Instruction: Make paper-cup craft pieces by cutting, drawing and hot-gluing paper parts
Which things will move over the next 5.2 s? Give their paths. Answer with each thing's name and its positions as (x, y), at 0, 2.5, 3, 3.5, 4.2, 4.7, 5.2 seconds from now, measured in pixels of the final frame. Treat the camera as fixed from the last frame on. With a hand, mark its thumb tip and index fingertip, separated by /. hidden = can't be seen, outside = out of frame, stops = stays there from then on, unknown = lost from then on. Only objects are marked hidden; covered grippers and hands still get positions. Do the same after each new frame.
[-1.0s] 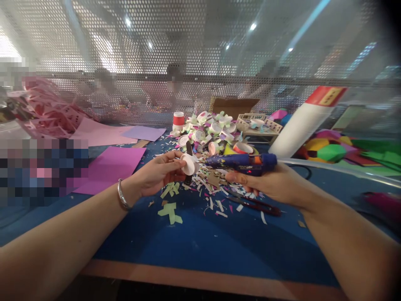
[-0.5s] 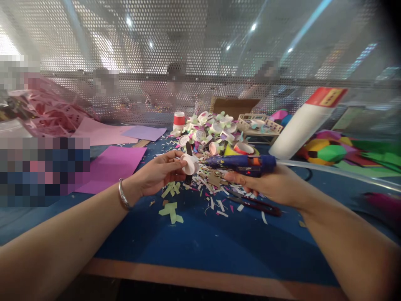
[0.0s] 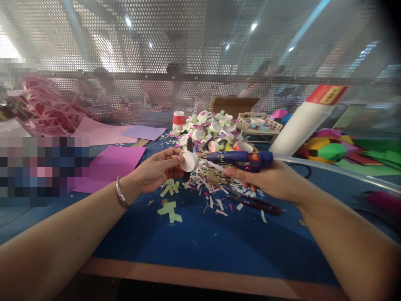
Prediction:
white paper-cup watch with black strap: (189, 161) (185, 160) (184, 159) (184, 158) (179, 153) (181, 154) (182, 155)
blue hot glue gun: (243, 160) (265, 149) stops
light green paper strip: (169, 205) (169, 205) (169, 205) (169, 205) (169, 205) (163, 213) (172, 203)
left hand: (186, 156)/(184, 158) (182, 154)/(181, 157) (183, 154)/(182, 156) (180, 154)/(178, 157) (174, 149)/(174, 151) (177, 151)/(177, 151) (179, 153)/(178, 150)
right hand: (226, 172)/(242, 180) (259, 154)/(266, 154) unknown

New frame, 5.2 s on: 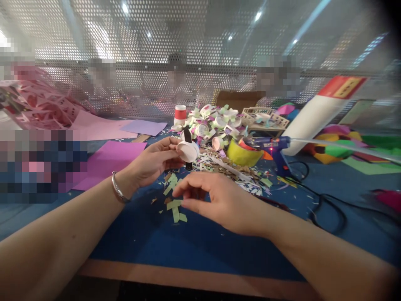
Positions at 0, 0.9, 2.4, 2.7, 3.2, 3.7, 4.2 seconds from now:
white paper-cup watch with black strap: (187, 151) (194, 156) (199, 161) (203, 161) (196, 153) (196, 154) (198, 156)
light green paper strip: (176, 202) (206, 152) (201, 154) (203, 152) (211, 144) (208, 145) (208, 146)
left hand: (184, 150)/(182, 146) (195, 164)/(186, 157) (194, 170)/(190, 167) (196, 170)/(191, 168) (199, 161)/(188, 156) (200, 163)/(189, 157) (204, 165)/(195, 160)
right hand: (184, 203)/(176, 200) (211, 151)/(214, 149) (205, 153)/(206, 154) (208, 151)/(209, 152) (222, 140)/(222, 145) (215, 143)/(219, 150) (214, 143)/(217, 150)

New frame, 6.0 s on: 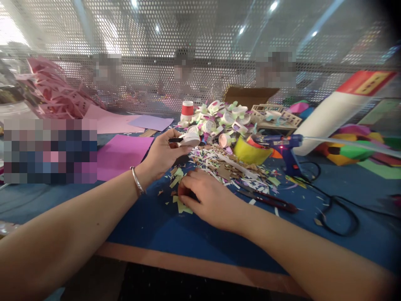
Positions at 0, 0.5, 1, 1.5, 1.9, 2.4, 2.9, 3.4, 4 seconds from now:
white paper-cup watch with black strap: (190, 139) (189, 148) (189, 147) (191, 149) (189, 148) (193, 153) (195, 157) (196, 158) (197, 154)
light green paper strip: (177, 199) (183, 190) (183, 190) (181, 188) (180, 190) (207, 150) (201, 155) (203, 154) (200, 148)
left hand: (193, 149)/(182, 141) (193, 154)/(186, 146) (194, 154)/(185, 146) (195, 155)/(188, 148) (194, 156)/(187, 147) (201, 162)/(192, 152) (203, 164)/(196, 156) (207, 164)/(197, 157) (207, 166)/(203, 157)
right hand: (183, 195)/(184, 198) (193, 193)/(191, 194) (193, 193)/(190, 193) (184, 192)/(180, 189) (185, 194)/(183, 194) (206, 154)/(210, 155) (202, 155)/(205, 155) (204, 153)/(206, 155) (206, 152)/(208, 144)

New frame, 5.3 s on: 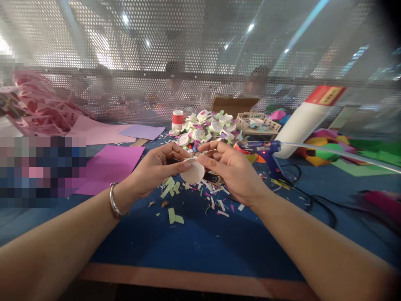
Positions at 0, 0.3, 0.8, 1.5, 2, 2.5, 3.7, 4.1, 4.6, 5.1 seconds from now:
white paper-cup watch with black strap: (193, 171) (192, 170) (193, 171) (206, 168) (208, 194) (211, 194) (214, 186) (213, 190) (206, 193) (210, 180)
left hand: (194, 164)/(189, 160) (193, 161)/(188, 160) (194, 163)/(185, 161) (193, 153)/(183, 167) (203, 185)/(197, 176) (211, 200)/(210, 180) (207, 184)/(201, 175) (206, 188)/(200, 177) (202, 193)/(197, 183) (203, 183)/(197, 174)
right hand: (198, 156)/(201, 150) (197, 158)/(200, 153) (195, 161)/(198, 158) (210, 164)/(208, 164) (209, 190)/(202, 183) (212, 191)/(205, 180) (211, 186)/(208, 180) (211, 187)/(207, 182) (208, 186)/(207, 183) (213, 182)/(207, 174)

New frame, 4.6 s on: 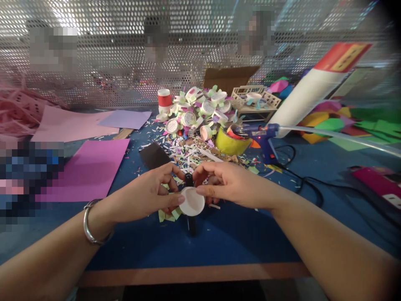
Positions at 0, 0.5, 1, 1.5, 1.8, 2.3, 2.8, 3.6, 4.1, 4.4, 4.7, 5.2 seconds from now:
white paper-cup watch with black strap: (192, 201) (194, 191) (194, 196) (194, 199) (193, 196) (192, 198) (190, 196) (186, 197) (183, 198) (184, 196) (186, 194) (187, 194)
white pen: (212, 156) (212, 156) (212, 156) (212, 156) (212, 156) (212, 156) (212, 156) (220, 152) (207, 146) (204, 154) (200, 168) (193, 177)
left hand: (189, 198)/(185, 183) (188, 189)/(183, 175) (190, 193)/(184, 178) (187, 201)/(186, 185) (184, 201)/(186, 170) (185, 207)/(188, 193) (159, 164)/(167, 153) (187, 207)/(184, 176) (185, 213)/(189, 178) (185, 213)/(188, 178) (185, 212)/(190, 179) (185, 211)/(190, 183)
right hand: (194, 191)/(195, 183) (198, 190)/(194, 176) (196, 195)/(193, 180) (194, 196)/(195, 188) (196, 194)/(195, 187) (212, 162)/(213, 165) (240, 160)/(242, 163) (236, 152)/(237, 150) (212, 147)/(213, 146) unknown

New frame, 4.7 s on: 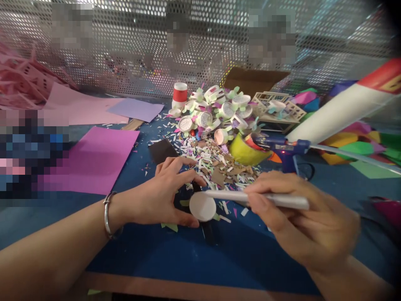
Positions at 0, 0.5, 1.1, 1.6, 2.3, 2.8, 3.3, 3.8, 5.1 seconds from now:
white pen: (256, 198) (235, 202) (239, 215) (234, 210) (245, 221) (237, 208) (234, 203) (238, 192) (234, 215)
left hand: (197, 224)/(204, 188) (197, 222)/(203, 192) (197, 222)/(204, 195) (202, 225)/(203, 195) (202, 225)/(200, 195) stops
right hand: (255, 191)/(254, 195) (233, 201)/(230, 201) (235, 210)/(233, 215) (233, 207)/(226, 208) (238, 210)/(236, 217) (233, 196)/(235, 208) (231, 187)/(231, 200) (235, 179)/(237, 192) (234, 205)/(230, 213)

